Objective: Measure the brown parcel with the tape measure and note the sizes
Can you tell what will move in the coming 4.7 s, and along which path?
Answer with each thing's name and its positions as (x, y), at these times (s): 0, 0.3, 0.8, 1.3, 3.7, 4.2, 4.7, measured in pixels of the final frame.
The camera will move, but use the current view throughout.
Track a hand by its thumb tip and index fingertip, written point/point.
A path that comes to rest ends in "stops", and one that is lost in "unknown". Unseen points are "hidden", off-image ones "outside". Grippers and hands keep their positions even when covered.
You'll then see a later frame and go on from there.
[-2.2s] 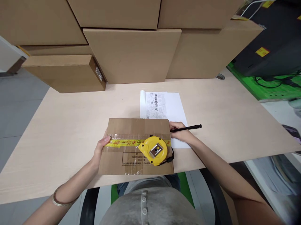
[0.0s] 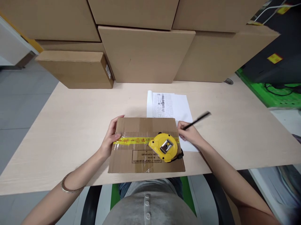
brown SF Express parcel with yellow tape: (146, 144) (146, 144) (146, 144) (145, 146) (151, 127) (152, 128) (152, 131)
yellow tape measure: (165, 147) (165, 147) (165, 149) (115, 138) (234, 153) (193, 119) (133, 121)
black pen: (196, 121) (184, 115) (172, 115) stops
left hand: (121, 133)/(123, 118) (120, 132)/(121, 115) (120, 134)/(128, 126) (105, 126)/(126, 127) (95, 117)/(113, 104) (106, 117)/(120, 111) (111, 121)/(118, 116)
right hand: (173, 127)/(181, 132) (180, 121)/(190, 129) (158, 159)/(161, 136) (118, 144)/(100, 134) (233, 152)/(207, 138) (185, 126)/(182, 100) (134, 130)/(118, 118)

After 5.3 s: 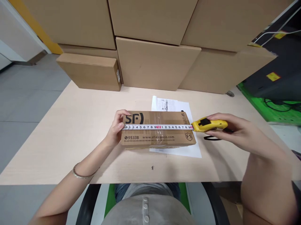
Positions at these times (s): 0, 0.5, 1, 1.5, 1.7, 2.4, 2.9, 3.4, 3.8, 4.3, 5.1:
brown SF Express parcel with yellow tape: (158, 129) (158, 130) (155, 134) (158, 131) (159, 132) (156, 143) (154, 138) (156, 140) (156, 140) (156, 143) hidden
yellow tape measure: (210, 125) (212, 126) (143, 123) (210, 126) (216, 138) (179, 102) (151, 107) (187, 110) (187, 108) (181, 99) (190, 117)
left hand: (123, 125)/(127, 116) (123, 125)/(127, 116) (118, 123)/(128, 116) (121, 126)/(124, 104) (122, 126)/(134, 119) (124, 170)/(136, 128) (139, 107)/(144, 107) (143, 110)/(145, 108) (142, 110)/(145, 108) (130, 177)/(135, 131) unknown
right hand: (208, 131)/(202, 120) (210, 133)/(202, 122) (142, 131)/(136, 117) (199, 130)/(203, 121) (208, 139)/(211, 136) (173, 107)/(172, 100) (148, 114)/(139, 100) (185, 118)/(181, 103) (181, 120)/(180, 102) (173, 104)/(180, 99) (187, 114)/(191, 117)

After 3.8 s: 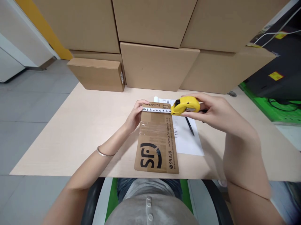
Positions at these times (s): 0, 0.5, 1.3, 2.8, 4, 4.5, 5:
brown SF Express parcel with yellow tape: (157, 136) (156, 136) hidden (147, 127) stops
yellow tape measure: (186, 105) (180, 97) (190, 114) (159, 116) stops
black pen: (190, 126) (190, 126) (190, 126) (187, 119) (201, 132) stops
left hand: (143, 107)/(147, 105) (132, 166)/(137, 124) unknown
right hand: (180, 115)/(179, 100) (172, 100)/(179, 97) (185, 111)/(190, 114) (186, 130)/(198, 137) (175, 137)/(184, 139) stops

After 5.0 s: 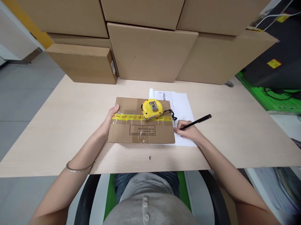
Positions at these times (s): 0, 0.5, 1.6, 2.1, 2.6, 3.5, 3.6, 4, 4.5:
yellow tape measure: (152, 109) (152, 109) (152, 109) (152, 109) (152, 109) (116, 118) (117, 118) (190, 115) (180, 112)
black pen: (196, 122) (194, 123) (194, 123) (178, 112) (163, 96) stops
right hand: (170, 130)/(180, 132) (170, 130)/(180, 132) (170, 131)/(179, 133) (175, 121)/(186, 132) (162, 114)/(160, 98) (118, 127)/(115, 116) (119, 127)/(115, 116) (184, 124)/(183, 115) (172, 122)/(173, 114)

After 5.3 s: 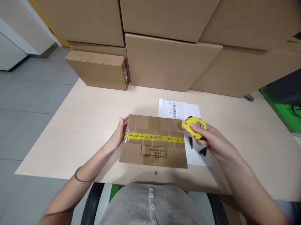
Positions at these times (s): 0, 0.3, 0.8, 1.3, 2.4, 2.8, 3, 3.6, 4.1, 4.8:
brown SF Express parcel with yellow tape: (154, 140) (159, 133) (157, 133) (156, 135) (158, 133) (159, 134) (158, 138) (158, 134) (157, 141) (155, 140)
yellow tape measure: (195, 128) (232, 157) (214, 150) (146, 127) (216, 133) (171, 129) (133, 125) (225, 152) (186, 110) (156, 106)
left hand: (121, 117)/(139, 120) (106, 116)/(129, 114) (116, 126)/(131, 119) (121, 126)/(128, 121) (124, 122)/(128, 121) (124, 125)/(128, 121) (120, 122)/(128, 122) (123, 127)/(136, 112) (153, 187)/(150, 152) (141, 98)/(154, 106)
right hand: (187, 122)/(191, 125) (221, 155)/(211, 142) (195, 157)/(196, 140) (142, 138)/(143, 124) (207, 141)/(211, 132) unknown

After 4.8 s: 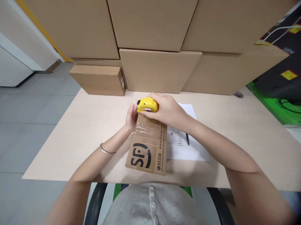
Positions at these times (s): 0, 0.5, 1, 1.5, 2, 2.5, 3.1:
yellow tape measure: (148, 106) (186, 112) (182, 108) (161, 100) (194, 107) (187, 115) (162, 122)
left hand: (134, 100)/(147, 107) (144, 106)/(148, 107) (142, 106)/(148, 106) (120, 129)/(131, 110) (113, 132)/(111, 119) (129, 121)/(139, 127) (136, 120)/(142, 122)
right hand: (142, 112)/(146, 108) (176, 118)/(180, 112) (172, 116)/(177, 112) (152, 107)/(161, 101) (187, 105)/(192, 113) (181, 110)/(185, 117) (177, 110)/(178, 112)

